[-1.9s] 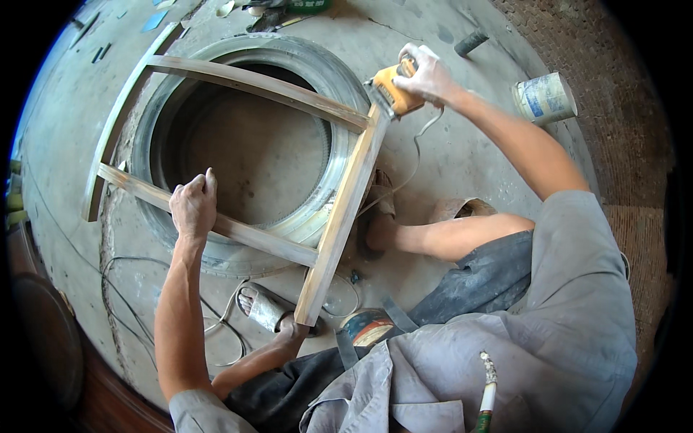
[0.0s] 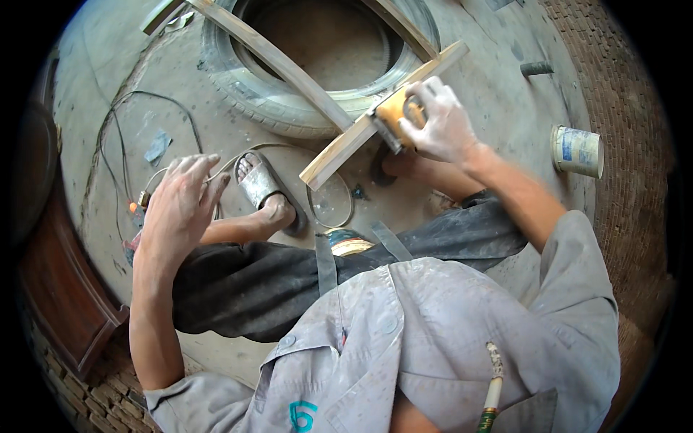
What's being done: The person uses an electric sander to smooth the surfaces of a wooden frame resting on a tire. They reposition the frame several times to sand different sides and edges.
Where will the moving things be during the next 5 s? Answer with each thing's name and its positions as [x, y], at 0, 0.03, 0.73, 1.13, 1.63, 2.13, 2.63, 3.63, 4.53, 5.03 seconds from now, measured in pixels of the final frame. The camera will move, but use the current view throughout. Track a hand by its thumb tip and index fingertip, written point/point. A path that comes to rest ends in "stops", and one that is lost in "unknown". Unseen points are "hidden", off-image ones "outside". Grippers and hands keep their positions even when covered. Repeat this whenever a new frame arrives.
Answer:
yellow electric sander: [396, 117] [387, 123] [340, 133] [287, 41] [312, 70] [271, 42] [226, 20] [248, 32] [251, 41] [336, 102]
wooden frame: [295, 76] [295, 76] [295, 76] [295, 76] [295, 76] [295, 76] [265, 56] [293, 70] [292, 75] [272, 54]
left hand: [221, 182]/[212, 159] [220, 179]/[211, 157] [239, 169]/[225, 146] [320, 42]/[289, 25] [319, 80]/[312, 49] [274, 39]/[272, 12] [227, 14]/outside [243, 25]/outside [249, 35]/[248, 6] [335, 109]/[341, 77]
right hand: [400, 120]/[403, 96] [396, 126]/[399, 102] [346, 135]/[348, 107] [277, 84]/[293, 23] [360, 138]/[362, 99] [337, 227]/[331, 217] [350, 96]/[352, 75] [333, 142]/[335, 121] [342, 159]/[344, 143] [325, 173]/[317, 181]

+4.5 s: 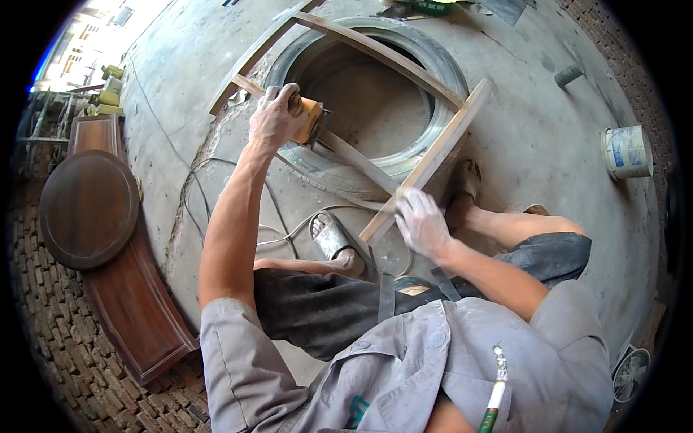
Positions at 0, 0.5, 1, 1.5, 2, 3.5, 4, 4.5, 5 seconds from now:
yellow electric sander: [309, 120] [385, 170] [333, 160] [281, 160] [262, 134] [263, 162] [268, 141] [263, 130] [278, 118]
wooden frame: [344, 152] [328, 132] [354, 128] [385, 126] [378, 129] [373, 129] [377, 127] stops
left hand: [306, 115]/[298, 89] [385, 176]/[385, 147] [331, 152]/[316, 126] [276, 149]/[256, 129] [257, 127]/[241, 111] [258, 161]/[241, 145] [265, 137]/[248, 120] [260, 124]/[243, 108] [274, 109]/[257, 93]
right hand: [398, 216]/[400, 203] [387, 229]/[382, 235] [436, 189]/[429, 202] [493, 147]/[505, 138] [471, 110]/[472, 111] stops

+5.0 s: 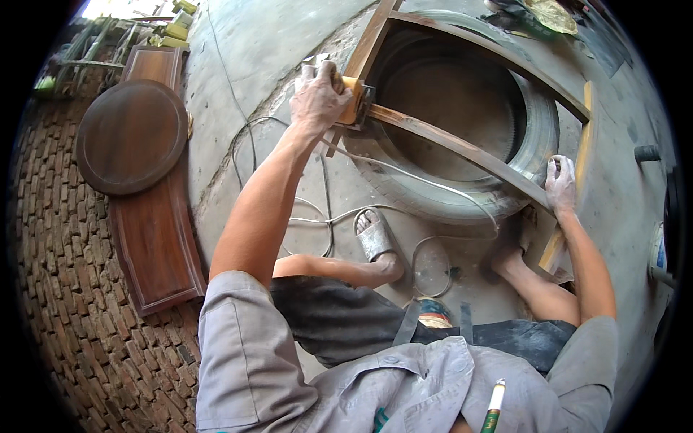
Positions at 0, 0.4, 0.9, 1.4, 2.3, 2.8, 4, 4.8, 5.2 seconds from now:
yellow electric sander: [352, 102] [401, 106] [379, 106] [434, 110] [505, 170] [443, 160] [392, 151] [367, 148] [381, 146]
wooden frame: [460, 147] [466, 148] [462, 148] [470, 147] [450, 135] [429, 145] [469, 166] [452, 156] [459, 159]
left hand: [350, 91]/[334, 68] [401, 100]/[386, 76] [378, 98]/[366, 75] [440, 105]/[420, 82] [347, 135]/[329, 121] [359, 164]/[339, 155] [363, 165]/[344, 149] stops
right hand: [553, 160]/[554, 159] [553, 159]/[555, 157] [553, 160]/[555, 159] [550, 156]/[558, 146] [514, 185]/[510, 145] [456, 172]/[442, 145] [403, 151]/[385, 130] [373, 148]/[352, 124] [391, 148]/[373, 126]

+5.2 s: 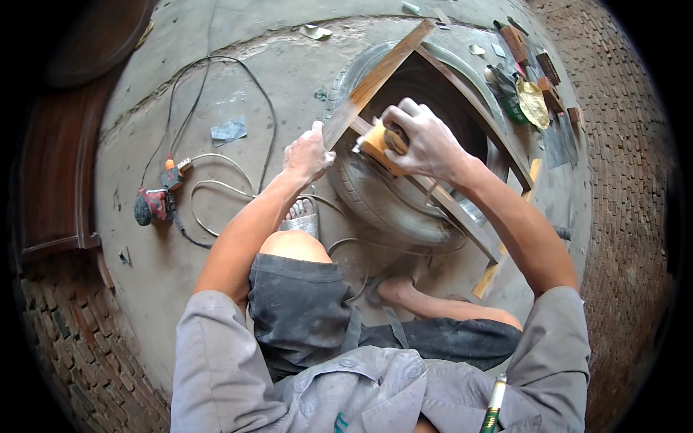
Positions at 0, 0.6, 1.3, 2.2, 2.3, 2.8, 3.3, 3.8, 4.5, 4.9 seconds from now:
yellow electric sander: [383, 145] [370, 139] [370, 141] [383, 146] [391, 153] [483, 234] [406, 153] [404, 55] [410, 42] [441, 78]
wooden frame: [424, 184] [430, 188] [428, 190] [419, 186] [421, 189] [423, 186] [413, 185] [415, 196] [416, 196] [425, 202]
left hand: [332, 154]/[318, 133] [331, 155]/[317, 133] [326, 152]/[314, 130] [322, 151]/[310, 130] [323, 151]/[311, 128] [322, 147]/[312, 126] [319, 163]/[308, 134] [359, 156]/[336, 127] [350, 146]/[339, 124] [352, 145]/[338, 125]
right hand: [392, 151]/[386, 124] [376, 138]/[371, 111] [379, 144]/[372, 109] [386, 145]/[386, 115] [402, 157]/[403, 130] [486, 240]/[496, 223] [410, 150]/[419, 126] [400, 38]/[417, 28] [406, 20]/[418, 13] [441, 69]/[446, 51]

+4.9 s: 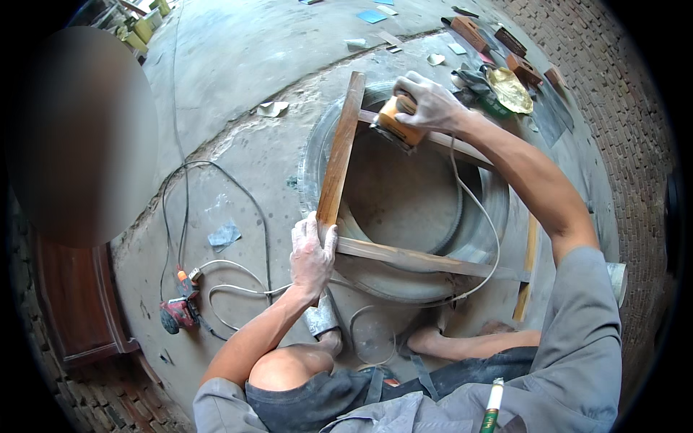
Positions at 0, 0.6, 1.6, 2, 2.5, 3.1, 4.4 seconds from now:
yellow electric sander: [398, 122] [394, 121] [397, 122] [355, 100] [360, 72] [345, 115] [333, 140]
left hand: [332, 230]/[314, 212] [332, 231]/[313, 213] [333, 230]/[314, 212] [333, 231]/[314, 213] [335, 233]/[316, 213] [336, 230]/[316, 212] [332, 265]/[315, 249]
right hand: [394, 114]/[392, 89] [394, 115]/[392, 93] [401, 115]/[399, 94] [344, 74]/[347, 61] [348, 52]/[354, 40] [333, 100]/[335, 79] [321, 128]/[323, 104]

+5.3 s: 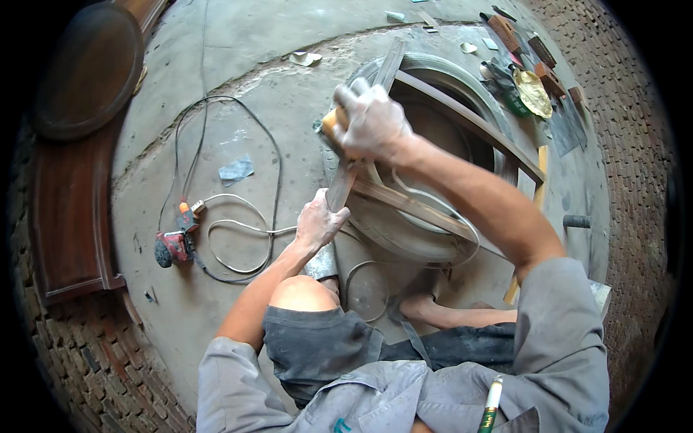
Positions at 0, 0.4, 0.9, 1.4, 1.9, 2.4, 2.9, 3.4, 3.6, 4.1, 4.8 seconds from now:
yellow electric sander: [339, 130] [362, 93] [363, 102] [347, 125] [378, 87] [381, 105] [425, 36] [409, 52] [409, 41] [378, 70] [325, 170]
left hand: [344, 211]/[328, 194] [343, 213]/[330, 195] [341, 213]/[329, 197] [341, 212]/[329, 195] [347, 209]/[333, 198] [343, 209]/[332, 195] [345, 216]/[333, 197] [345, 215]/[333, 196] [344, 217]/[332, 196] [354, 213]/[334, 194] [325, 247]/[331, 238]
right hand: [336, 123]/[342, 96] [356, 79]/[363, 63] [359, 84]/[360, 64] [345, 119]/[350, 99] [383, 76]/[391, 58] [392, 97]/[403, 78] [435, 21]/[446, 25] [414, 36]/[431, 31] [401, 23]/[413, 12] [349, 62]/[349, 49] [316, 156]/[307, 133]

